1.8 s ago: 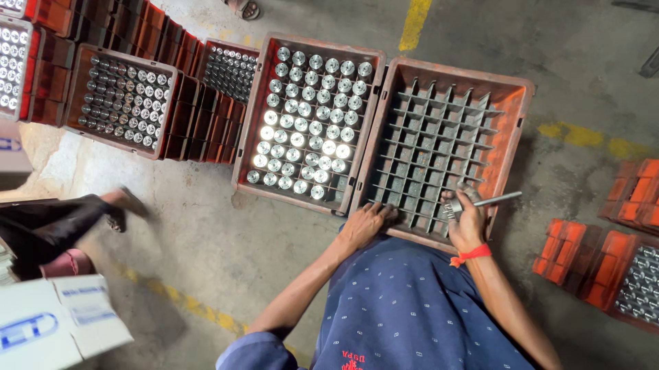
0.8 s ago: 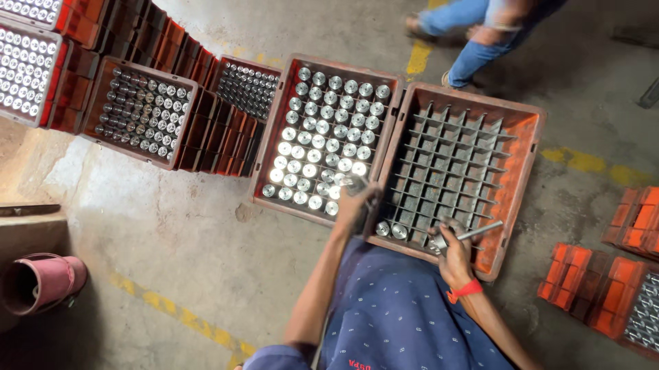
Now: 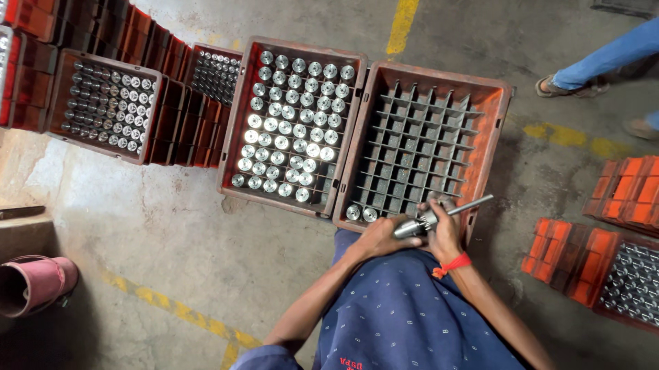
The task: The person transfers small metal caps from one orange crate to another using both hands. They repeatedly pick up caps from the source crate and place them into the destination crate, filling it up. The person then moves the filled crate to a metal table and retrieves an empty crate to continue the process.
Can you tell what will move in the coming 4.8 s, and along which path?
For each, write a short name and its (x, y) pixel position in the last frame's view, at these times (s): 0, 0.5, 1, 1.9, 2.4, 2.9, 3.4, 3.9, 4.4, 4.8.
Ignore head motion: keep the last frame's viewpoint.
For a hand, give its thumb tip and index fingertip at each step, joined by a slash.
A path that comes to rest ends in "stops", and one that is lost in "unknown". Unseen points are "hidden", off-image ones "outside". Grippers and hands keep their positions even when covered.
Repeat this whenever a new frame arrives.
toothed metal gauge with rod handle: (446, 214) (448, 220) (437, 218) (457, 226) (496, 226) (472, 236) (429, 215) (431, 217) (440, 222) (491, 216)
shiny metal cap: (407, 229) (388, 219) stops
shiny metal cap: (327, 154) (327, 154) (331, 153) (428, 238) (405, 225) stops
shiny metal cap: (331, 137) (331, 137) (331, 137) (331, 137) (331, 137) (331, 137) (331, 137) (365, 195) (413, 234) (421, 230)
left hand: (416, 244)/(411, 221) (368, 228)/(379, 216) (340, 161)/(331, 143) (434, 251)/(430, 231) (405, 227)/(401, 215) (346, 181)/(345, 167) (344, 143)/(335, 123) (381, 200)/(373, 194) (421, 248)/(416, 230) (418, 240)/(420, 220)
right hand: (432, 200)/(433, 195) (435, 207)/(436, 201) (422, 205)/(424, 198) (440, 211)/(440, 206) (480, 212)/(480, 205) (457, 221)/(458, 215) (416, 203)/(418, 197) (416, 203)/(416, 197) (421, 209)/(420, 203) (479, 201)/(480, 196)

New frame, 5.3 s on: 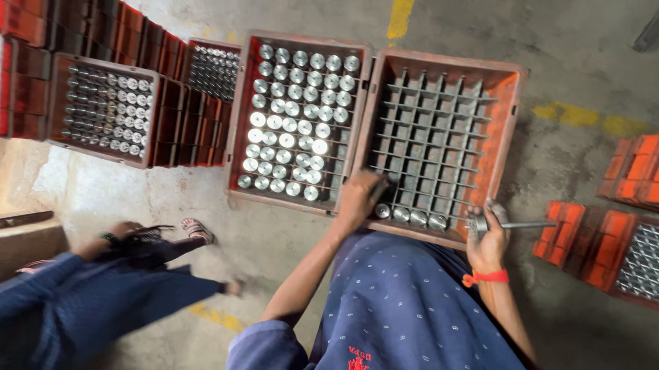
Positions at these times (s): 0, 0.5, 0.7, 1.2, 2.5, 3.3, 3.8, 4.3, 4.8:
toothed metal gauge with rod handle: (496, 225) (471, 219) (469, 226) (458, 201) (486, 219) (452, 212) (440, 207) (471, 203) (457, 211)
shiny metal cap: (340, 115) (340, 115) (326, 120) (416, 218) (454, 225) hidden hidden hidden hidden
shiny metal cap: (344, 99) (344, 99) (344, 99) (344, 99) (344, 99) (363, 156) (413, 223) (369, 194) (370, 189)
left hand: (382, 184)/(382, 178) (356, 117)/(339, 99) (341, 133)/(327, 113) (420, 227)/(416, 211) (346, 130)/(339, 112) (385, 161)/(379, 160) (424, 236)/(417, 217) (369, 211)/(375, 191) (325, 180)/(311, 164)
right hand: (488, 208)/(488, 201) (459, 204)/(461, 198) (455, 209)/(456, 203) (441, 188)/(441, 182) (473, 203)/(476, 197) (437, 200)/(437, 192) (419, 196)/(418, 191) (456, 188)/(457, 183) (444, 198)/(444, 193)

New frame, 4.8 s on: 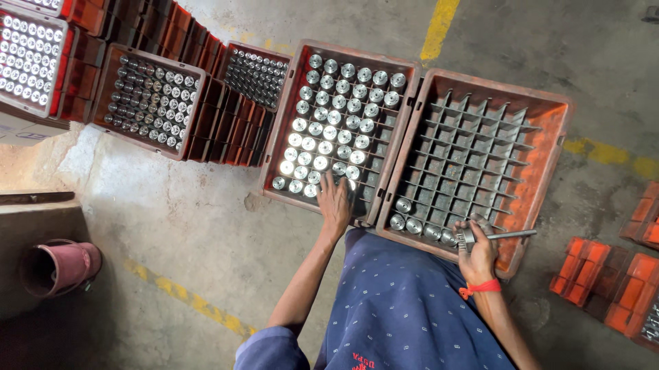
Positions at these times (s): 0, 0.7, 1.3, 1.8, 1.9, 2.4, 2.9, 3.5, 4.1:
toothed metal gauge with rod handle: (485, 236) (476, 227) (489, 230) (488, 236) (485, 238) (474, 234) (474, 228) (500, 241) (502, 246)
shiny metal cap: (350, 186) (417, 225) (443, 244) (419, 211) stops
shiny metal cap: (343, 201) (343, 201) (343, 201) (343, 201) (343, 201) (339, 202) (416, 216) (462, 254) (436, 216)
left hand: (353, 191)/(342, 174) (423, 234)/(419, 218) (449, 259)/(442, 233) (388, 228)/(399, 214) (372, 221)/(376, 205) (346, 211)/(333, 196) (425, 226)/(418, 213) (467, 270)/(458, 247) (385, 226)/(390, 211)
right hand: (473, 222)/(473, 217) (458, 214)/(458, 210) (474, 217)/(474, 212) (475, 223)/(475, 217) (471, 224)/(472, 218) (458, 221)/(458, 215) (459, 214)/(458, 208) (483, 228)/(483, 220) (487, 231)/(487, 228)

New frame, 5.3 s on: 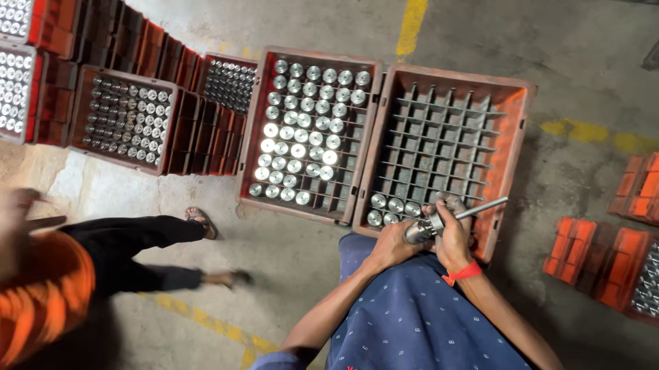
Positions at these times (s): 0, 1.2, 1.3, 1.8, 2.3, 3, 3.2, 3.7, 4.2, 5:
toothed metal gauge with rod handle: (456, 216) (473, 229) (467, 225) (458, 221) (467, 225) (515, 236) (510, 240) (470, 229) (453, 211) (535, 240)
shiny metal cap: (417, 232) (432, 213) stops
shiny metal cap: (303, 197) hidden hidden (320, 182) (435, 235) (453, 217) stops
shiny metal cap: (326, 173) (326, 173) (326, 173) (326, 173) (326, 173) (326, 173) (326, 173) (318, 175) (412, 226) (473, 222)
left hand: (424, 246)/(418, 230) (314, 203)/(304, 187) (309, 199)/(299, 186) (339, 185)/(335, 181) (440, 249)/(435, 230) (420, 232)/(427, 221) (352, 202)/(349, 187) (331, 183)/(319, 166) (418, 236)/(414, 220) (448, 240)/(470, 224)
right hand: (439, 204)/(439, 200) (460, 215)/(461, 209) (454, 212)/(454, 207) (442, 210)/(441, 204) (449, 209)/(450, 203) (501, 219)/(501, 214) (517, 221)/(504, 219) (459, 214)/(449, 215) (437, 199)/(435, 195) (525, 222)/(526, 217)

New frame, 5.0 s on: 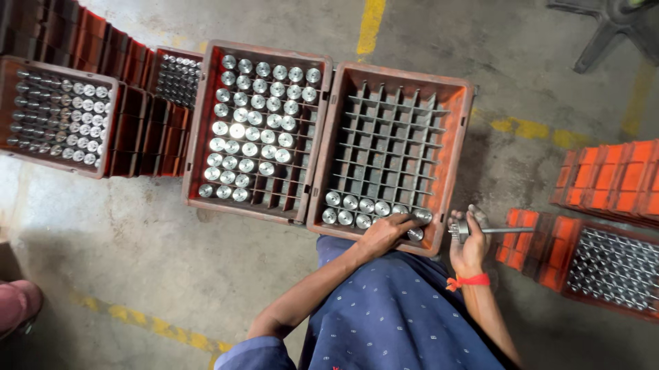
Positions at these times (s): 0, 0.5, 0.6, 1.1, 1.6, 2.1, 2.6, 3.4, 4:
toothed metal gauge with rod handle: (480, 230) (443, 223) (428, 217) (411, 213) (422, 216) (450, 217) (423, 217) (402, 208) (456, 219)
shiny metal cap: (267, 169) (266, 168) (266, 168) (338, 197) (392, 233) (335, 185) stops
shiny metal cap: (282, 155) (282, 155) (282, 155) (282, 155) (282, 155) (282, 155) (282, 155) (371, 227) (357, 192)
left hand: (401, 234)/(421, 218) (276, 173)/(262, 157) (277, 171)/(265, 155) (354, 203)/(348, 196) (402, 250)/(400, 233) (330, 201)/(338, 177) (297, 157)/(284, 141) (376, 239)/(374, 226) (351, 211)/(353, 183)
right hand: (471, 214)/(472, 209) (442, 202)/(429, 209) (425, 203)/(413, 210) (398, 201)/(394, 196) (404, 206)/(403, 201) (442, 202)/(442, 196) (412, 207)/(412, 202) (384, 196)/(385, 191) (446, 203)/(446, 197)

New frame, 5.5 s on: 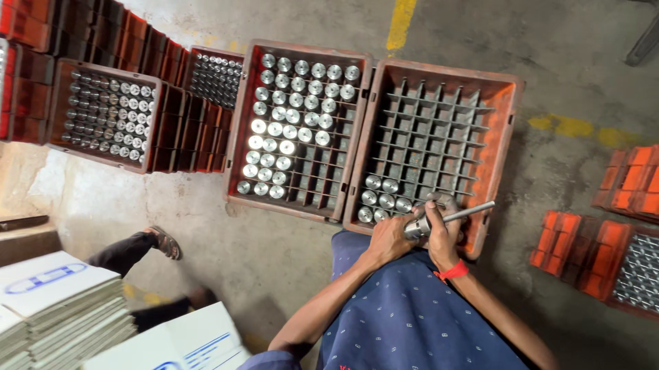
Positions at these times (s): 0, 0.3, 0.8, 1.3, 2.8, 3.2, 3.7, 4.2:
toothed metal gauge with rod handle: (446, 218) (477, 214) (496, 230) (462, 224) (486, 225) (473, 226) (448, 224) (456, 225)
shiny metal cap: (415, 229) (423, 224) (406, 188) stops
shiny metal cap: (322, 138) (322, 138) (322, 138) (326, 137) (426, 194) stops
shiny metal cap: (305, 135) (305, 135) (305, 135) (305, 135) (305, 135) (305, 135) (345, 167) (426, 236)
left hand: (419, 242)/(416, 219) (430, 238)/(419, 215) (368, 191)/(378, 176) (335, 142)/(320, 126) (399, 208)/(414, 189) (312, 137)/(298, 119) (370, 178)/(360, 172) (434, 250)/(431, 227)
right hand: (428, 202)/(428, 197) (461, 201)/(462, 196) (494, 213)/(489, 209) (457, 210)/(444, 213) (473, 209)/(473, 204) (473, 206)/(460, 213) (438, 212)/(433, 209) (439, 210)/(439, 205)

